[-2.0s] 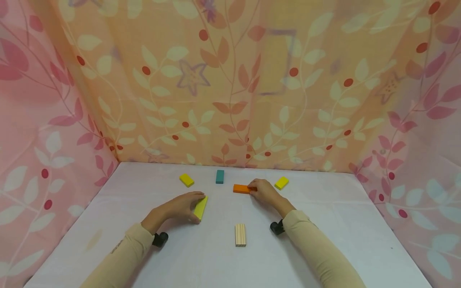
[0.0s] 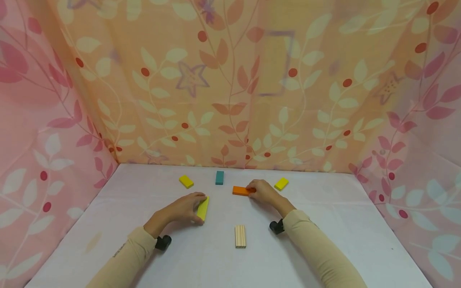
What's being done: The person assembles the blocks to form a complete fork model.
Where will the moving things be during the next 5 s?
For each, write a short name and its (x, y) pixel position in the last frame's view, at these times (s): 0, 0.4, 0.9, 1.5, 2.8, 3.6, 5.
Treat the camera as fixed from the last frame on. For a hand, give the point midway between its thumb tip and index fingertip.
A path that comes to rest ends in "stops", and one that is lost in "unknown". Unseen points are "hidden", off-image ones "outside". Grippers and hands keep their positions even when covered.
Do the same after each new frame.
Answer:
long yellow block: (202, 209) (202, 209) (206, 207) (220, 204) (237, 207) (241, 209) (242, 209)
left hand: (204, 212) (204, 212) (208, 209) (222, 206) (240, 211) (244, 212) (243, 215)

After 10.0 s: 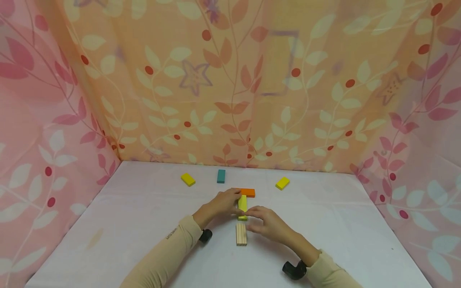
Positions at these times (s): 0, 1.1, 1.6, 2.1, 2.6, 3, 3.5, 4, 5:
right hand: (244, 223) (240, 239) (240, 239) (240, 238) (240, 238) stops

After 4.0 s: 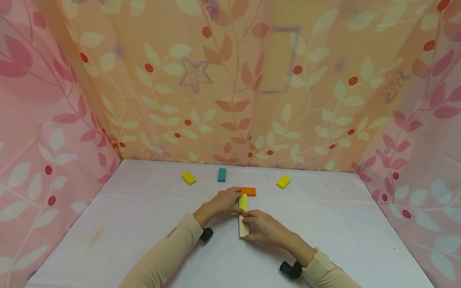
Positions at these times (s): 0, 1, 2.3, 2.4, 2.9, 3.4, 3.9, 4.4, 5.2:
right hand: (243, 232) (243, 235) (247, 230) (249, 227) (258, 211) (266, 196) (273, 185) (278, 182) (282, 185)

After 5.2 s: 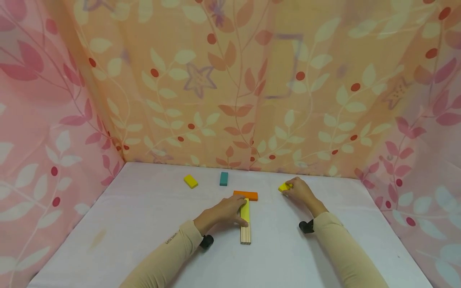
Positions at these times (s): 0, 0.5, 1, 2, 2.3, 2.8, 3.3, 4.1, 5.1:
short yellow block: (285, 186) (285, 186) (285, 186) (270, 178) (265, 179) (258, 181) (255, 185) stops
right hand: (285, 189) (285, 189) (283, 189) (268, 181) (263, 181) (256, 183) (253, 186) stops

